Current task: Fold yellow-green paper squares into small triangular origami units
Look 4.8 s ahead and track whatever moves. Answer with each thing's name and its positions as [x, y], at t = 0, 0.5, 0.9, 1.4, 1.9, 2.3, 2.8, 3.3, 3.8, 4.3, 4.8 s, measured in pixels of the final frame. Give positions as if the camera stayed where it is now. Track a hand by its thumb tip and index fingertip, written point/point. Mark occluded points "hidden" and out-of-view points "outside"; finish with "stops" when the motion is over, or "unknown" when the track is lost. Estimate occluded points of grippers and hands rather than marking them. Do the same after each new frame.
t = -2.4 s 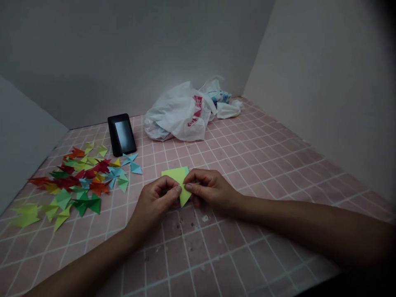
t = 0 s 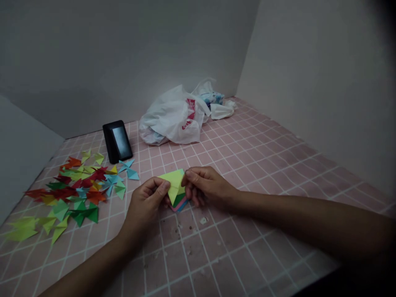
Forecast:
yellow-green folded origami paper: [175, 190] [175, 190] [175, 190] [176, 190] [176, 190] [176, 190] [181, 190] [183, 188] [182, 194] [185, 196] [184, 199]
left hand: [173, 182]/[170, 192] [176, 182]/[174, 193] [175, 182]/[173, 193] [175, 182]/[174, 192] [175, 182]/[176, 194] [175, 182]/[175, 193] [179, 188]/[175, 194] [180, 190]/[175, 191] [184, 204]/[181, 189] [178, 203]/[180, 206] [177, 189]/[178, 190]
right hand: [182, 175]/[184, 187] [175, 191]/[181, 197] [176, 192]/[181, 196] [176, 194]/[181, 197] [176, 195]/[181, 197] [176, 195]/[182, 197] [183, 196]/[182, 197] [185, 192]/[188, 196] [192, 195]/[187, 200] [195, 196]/[187, 197] [188, 199]/[183, 202]

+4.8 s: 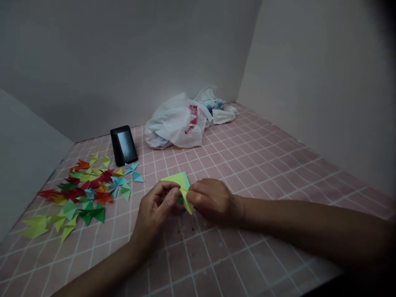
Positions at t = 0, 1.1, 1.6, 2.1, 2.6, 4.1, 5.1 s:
yellow-green folded origami paper: [186, 200] [189, 199] [187, 198] [180, 189] [179, 189] [179, 193] [181, 196]
left hand: [180, 190]/[181, 191] [184, 192]/[181, 200] [183, 191]/[180, 201] [177, 185]/[176, 194] [172, 184]/[172, 195] [179, 189]/[178, 190] [180, 192]/[178, 197]
right hand: [191, 200]/[186, 203] [188, 196]/[183, 194] [188, 194]/[180, 193] [188, 188]/[183, 180] [185, 189]/[188, 185] [185, 195]/[181, 199] [185, 193]/[187, 198]

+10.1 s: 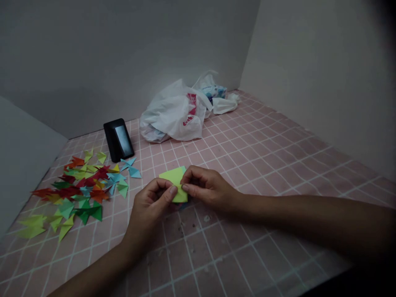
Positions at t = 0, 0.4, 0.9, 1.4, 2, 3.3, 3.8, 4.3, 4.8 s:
yellow-green folded origami paper: [179, 195] [180, 190] [182, 193] [182, 189] [186, 198] [180, 188] [180, 186] [180, 193] [175, 186]
left hand: [178, 187]/[174, 191] [176, 188]/[173, 191] [177, 189]/[175, 194] [178, 188]/[178, 199] [181, 191]/[177, 205] [174, 184]/[175, 196] [183, 192]/[174, 207] [176, 186]/[175, 203] [177, 185]/[173, 190]
right hand: [183, 188]/[187, 189] [176, 196]/[180, 191] [179, 186]/[187, 195] [176, 196]/[187, 198] [178, 187]/[191, 193] [178, 189]/[188, 194] [178, 189]/[187, 194] [177, 189]/[187, 198] [182, 186]/[184, 180]

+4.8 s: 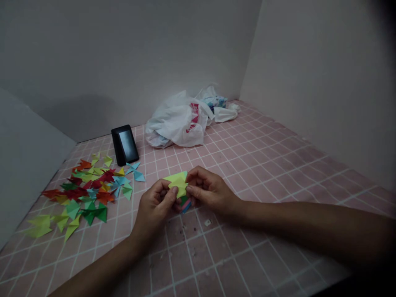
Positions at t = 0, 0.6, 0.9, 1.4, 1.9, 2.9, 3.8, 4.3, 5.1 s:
left hand: [180, 188]/[176, 194] [183, 190]/[175, 190] [183, 190]/[177, 191] [182, 189]/[176, 193] [181, 189]/[175, 192] [178, 184]/[173, 186] [186, 190]/[181, 198] stops
right hand: [185, 190]/[187, 184] [185, 189]/[188, 185] [186, 189]/[186, 183] [187, 189]/[184, 182] [187, 190]/[184, 183] [187, 191]/[175, 180] [185, 184]/[190, 184] [182, 190]/[187, 192] [182, 193]/[186, 198]

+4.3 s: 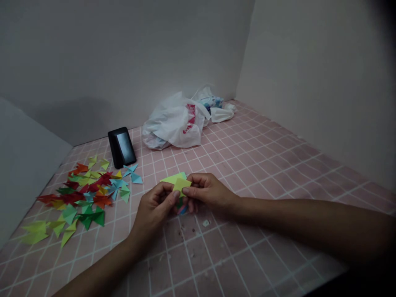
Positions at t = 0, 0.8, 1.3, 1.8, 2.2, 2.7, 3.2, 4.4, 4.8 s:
yellow-green folded origami paper: [181, 186] [179, 192] [181, 185] [180, 186] [174, 187] [177, 188] [177, 191] [178, 197] [179, 196]
left hand: [181, 191]/[177, 200] [172, 185]/[177, 198] [180, 191]/[180, 189] [181, 193]/[180, 194] [176, 193]/[174, 195] [173, 193]/[173, 200] [177, 197]/[176, 206] stops
right hand: [179, 192]/[185, 193] [180, 194]/[183, 199] [181, 183]/[184, 192] [181, 185]/[184, 195] [179, 195]/[180, 183] [179, 197]/[180, 187] [179, 196]/[181, 187] [180, 197]/[183, 191] [181, 194]/[183, 188]

